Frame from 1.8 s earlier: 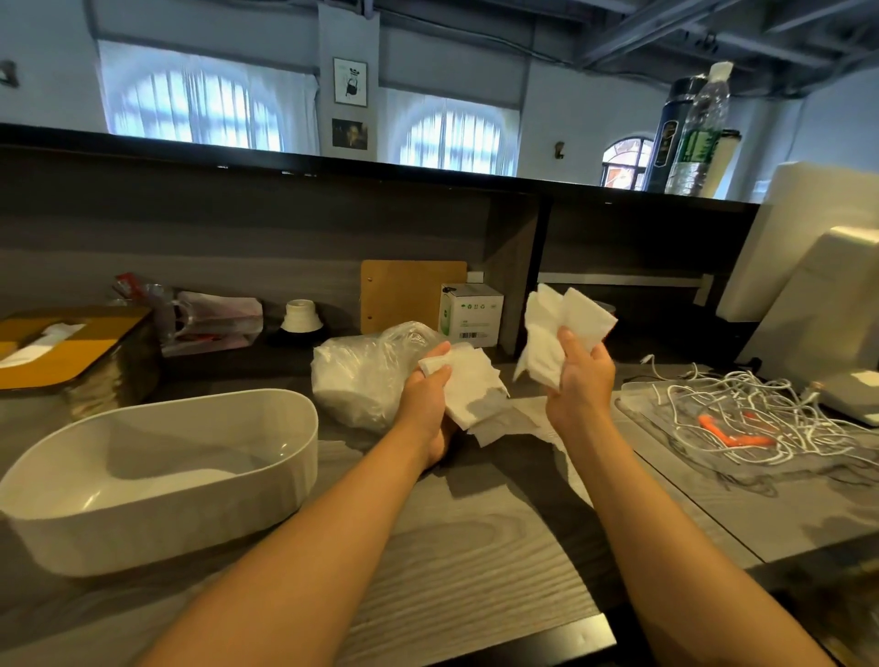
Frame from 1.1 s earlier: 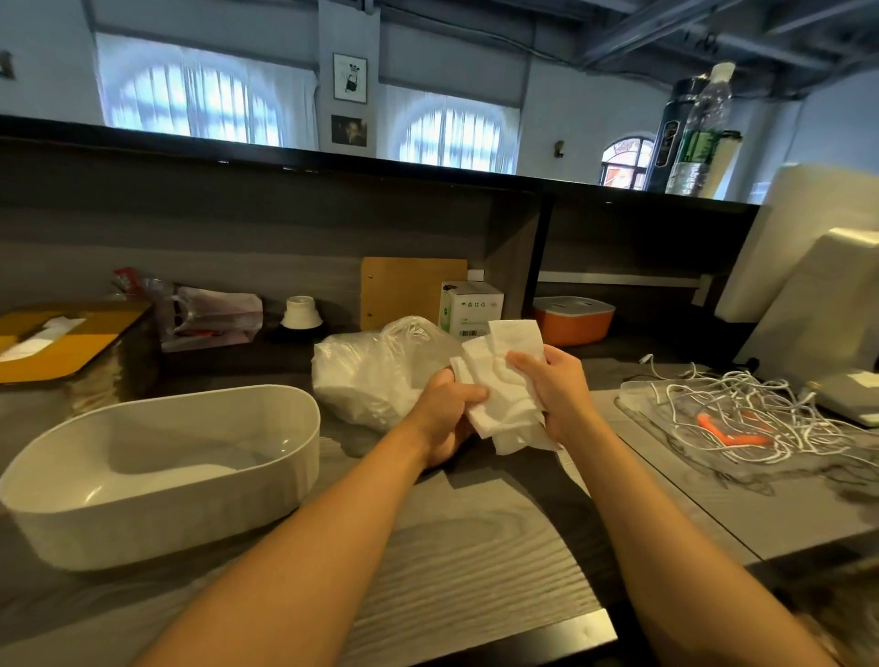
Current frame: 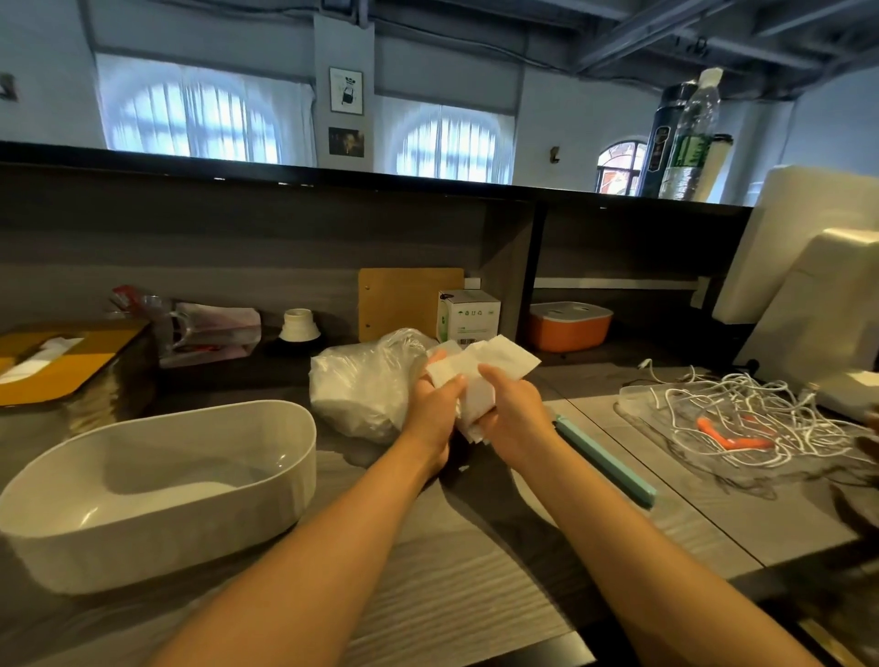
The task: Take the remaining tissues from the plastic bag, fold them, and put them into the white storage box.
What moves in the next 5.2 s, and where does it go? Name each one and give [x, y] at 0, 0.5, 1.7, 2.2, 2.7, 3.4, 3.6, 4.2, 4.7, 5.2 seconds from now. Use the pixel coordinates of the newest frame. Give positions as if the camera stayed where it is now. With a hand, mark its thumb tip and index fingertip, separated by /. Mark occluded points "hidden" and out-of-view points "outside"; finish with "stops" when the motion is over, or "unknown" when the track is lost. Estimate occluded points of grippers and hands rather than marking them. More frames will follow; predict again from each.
stack of white tissues: [478, 378] [473, 378] [499, 398] [489, 401] [475, 384] [486, 395] [478, 400] [481, 398] [478, 391] [483, 371]
left hand: [462, 374]/[454, 353] [464, 368]/[452, 345] [500, 393]/[491, 378] [466, 391]/[475, 373] [465, 381]/[464, 359] [473, 397]/[477, 363] [461, 387]/[465, 365] [457, 383]/[448, 358] [471, 375]/[454, 344] [476, 363]/[464, 351]
right hand: [476, 369]/[480, 369] [484, 366]/[496, 367] [495, 357]/[499, 365] [556, 330]/[553, 329] [521, 345]/[510, 349] [554, 328]/[552, 328] [546, 321]/[531, 314] [494, 386]/[503, 368] [498, 345]/[511, 349] [491, 354]/[493, 343]

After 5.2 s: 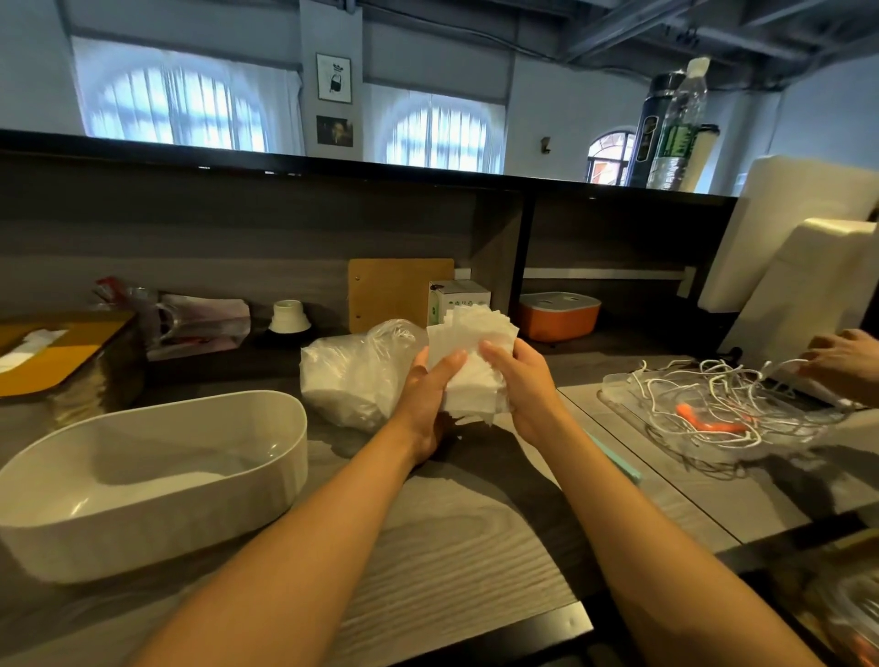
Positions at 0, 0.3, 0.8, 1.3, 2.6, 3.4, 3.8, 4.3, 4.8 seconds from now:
stack of white tissues: [472, 360] [474, 359] [500, 350] [465, 367] [437, 362] [490, 378] [491, 392] [491, 392] [490, 383]
left hand: [465, 352]/[454, 340] [469, 356]/[468, 352] [460, 350]/[441, 329] [455, 336]/[464, 346] [434, 361]/[425, 358] [486, 390]/[474, 364] [493, 407]/[495, 354] [496, 396]/[489, 358] [488, 390]/[489, 349]
right hand: [480, 343]/[482, 332] [478, 342]/[483, 334] [506, 348]/[508, 341] [492, 331]/[461, 347] [489, 354]/[491, 364] [518, 329]/[511, 319] [505, 353]/[500, 344] [507, 350]/[505, 343] [514, 342]/[514, 349]

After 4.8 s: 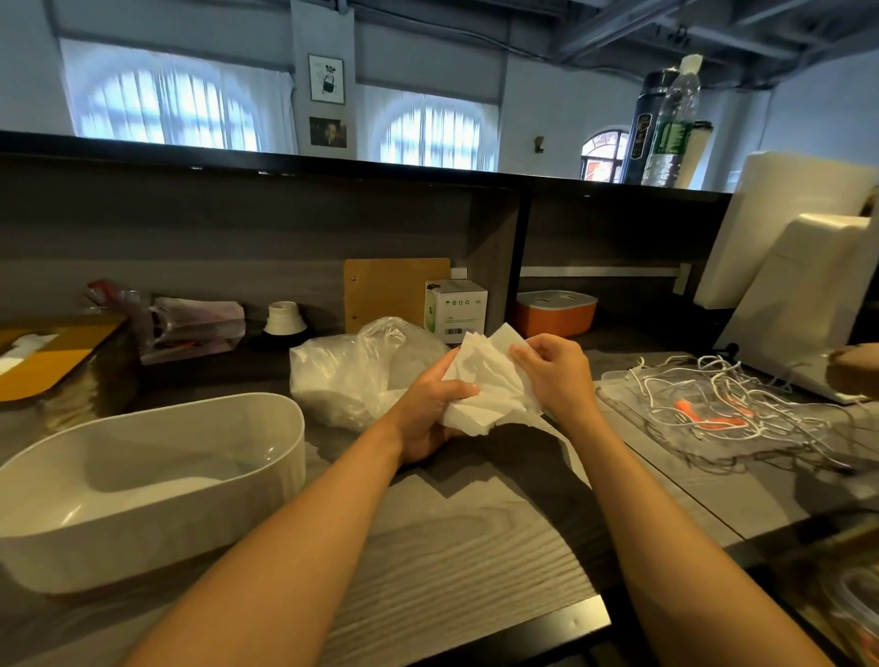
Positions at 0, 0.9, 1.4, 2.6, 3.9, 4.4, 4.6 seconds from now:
stack of white tissues: [489, 382] [477, 376] [467, 368] [471, 367] [468, 368] [457, 362] [461, 358]
left hand: [487, 389]/[487, 348] [462, 354]/[465, 343] [458, 371]/[446, 350] [481, 373]/[452, 341] [465, 379]/[445, 345] [443, 357]/[426, 345] [446, 358]/[433, 350]
right hand: [512, 340]/[512, 347] [518, 330]/[521, 316] [530, 334]/[548, 318] [506, 350]/[500, 361] [542, 311]/[546, 306] [481, 354]/[485, 346] [499, 343]/[505, 335]

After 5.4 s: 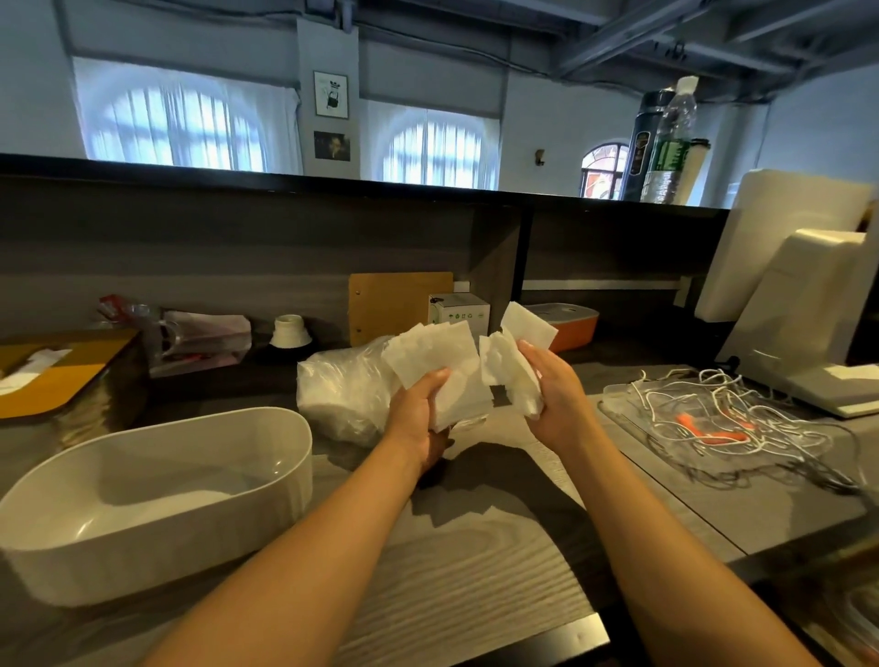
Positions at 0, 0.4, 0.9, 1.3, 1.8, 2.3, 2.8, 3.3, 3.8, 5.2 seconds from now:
stack of white tissues: [449, 373] [473, 382] [457, 371] [481, 386] [466, 377] [472, 378] [466, 379] [474, 393] [483, 386] [507, 406]
left hand: [452, 372]/[444, 367] [466, 372]/[455, 367] [435, 354]/[452, 354] [472, 367]/[475, 364] [457, 361]/[462, 356] [455, 363]/[473, 354] [442, 357]/[452, 358] [458, 367]/[469, 371] [450, 363]/[480, 370] [522, 417]/[502, 369]
right hand: [512, 342]/[511, 340] [498, 359]/[504, 354] [513, 352]/[523, 346] [517, 354]/[526, 348] [548, 355]/[554, 355] [553, 332]/[538, 327] [505, 373]/[515, 359] [483, 376]/[492, 364] [512, 336]/[522, 331] [520, 372]/[528, 354]

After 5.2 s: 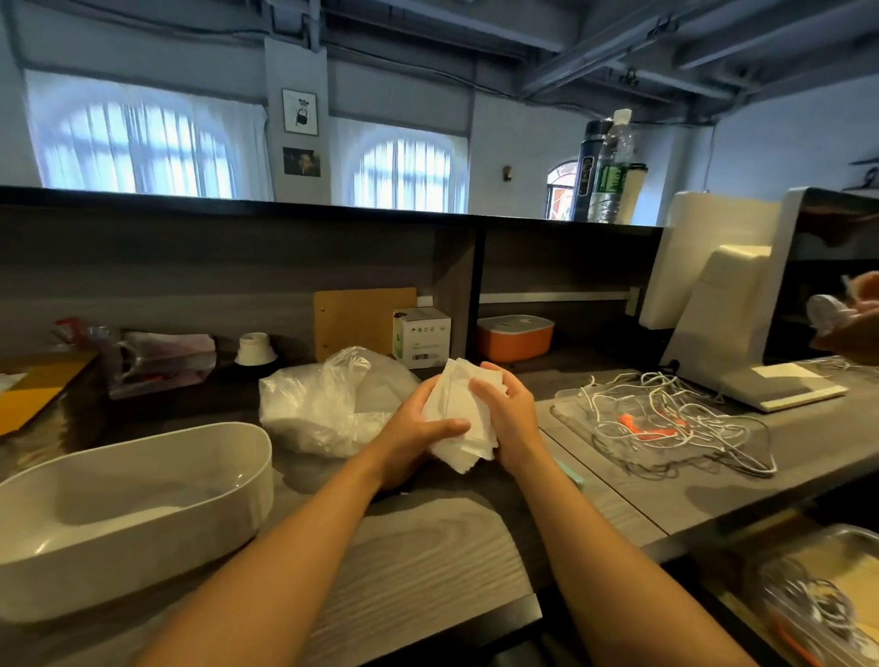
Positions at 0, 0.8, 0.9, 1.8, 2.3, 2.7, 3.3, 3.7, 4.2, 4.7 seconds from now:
stack of white tissues: [461, 413] [469, 431] [469, 432] [470, 443] [468, 447] [479, 452] [465, 412] [459, 417] [432, 409] [458, 438]
left hand: [472, 422]/[457, 378] [441, 382]/[444, 401] [442, 382]/[443, 395] [442, 383]/[447, 390] [444, 389]/[452, 391] [477, 389]/[476, 425] [462, 410]/[456, 411] [456, 391]/[454, 399] [420, 379]/[413, 383] [433, 386]/[430, 387]
right hand: [472, 380]/[480, 364] [491, 387]/[491, 389] [497, 386]/[492, 390] [491, 386]/[485, 384] [482, 395]/[472, 394] [500, 382]/[493, 420] [472, 398]/[480, 380] [582, 368]/[536, 391] [460, 442]/[454, 419] [461, 389]/[475, 380]

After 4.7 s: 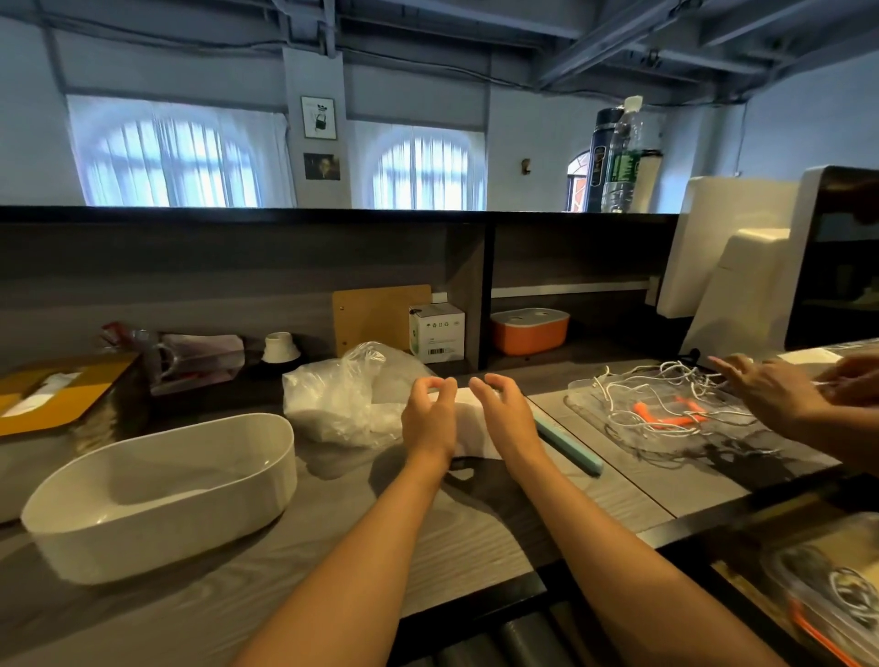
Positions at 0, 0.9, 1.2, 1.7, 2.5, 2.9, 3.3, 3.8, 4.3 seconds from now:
stack of white tissues: [470, 426] [474, 433] [474, 441] [453, 421] [205, 402] [145, 418] [122, 483] [130, 487] [105, 497]
left hand: [444, 377]/[442, 378] [437, 385]/[452, 390] [448, 385]/[459, 422] [403, 361]/[419, 400] [179, 374]/[191, 373] outside/[49, 398] outside/[49, 440] outside/[46, 433] outside/[50, 430]
right hand: [471, 380]/[486, 371] [490, 386]/[483, 384] [491, 379]/[473, 403] [460, 414]/[475, 371] [211, 373]/[188, 390] [128, 419]/[175, 408] [102, 503]/[157, 480] [118, 484]/[171, 469] [44, 440]/[103, 474]

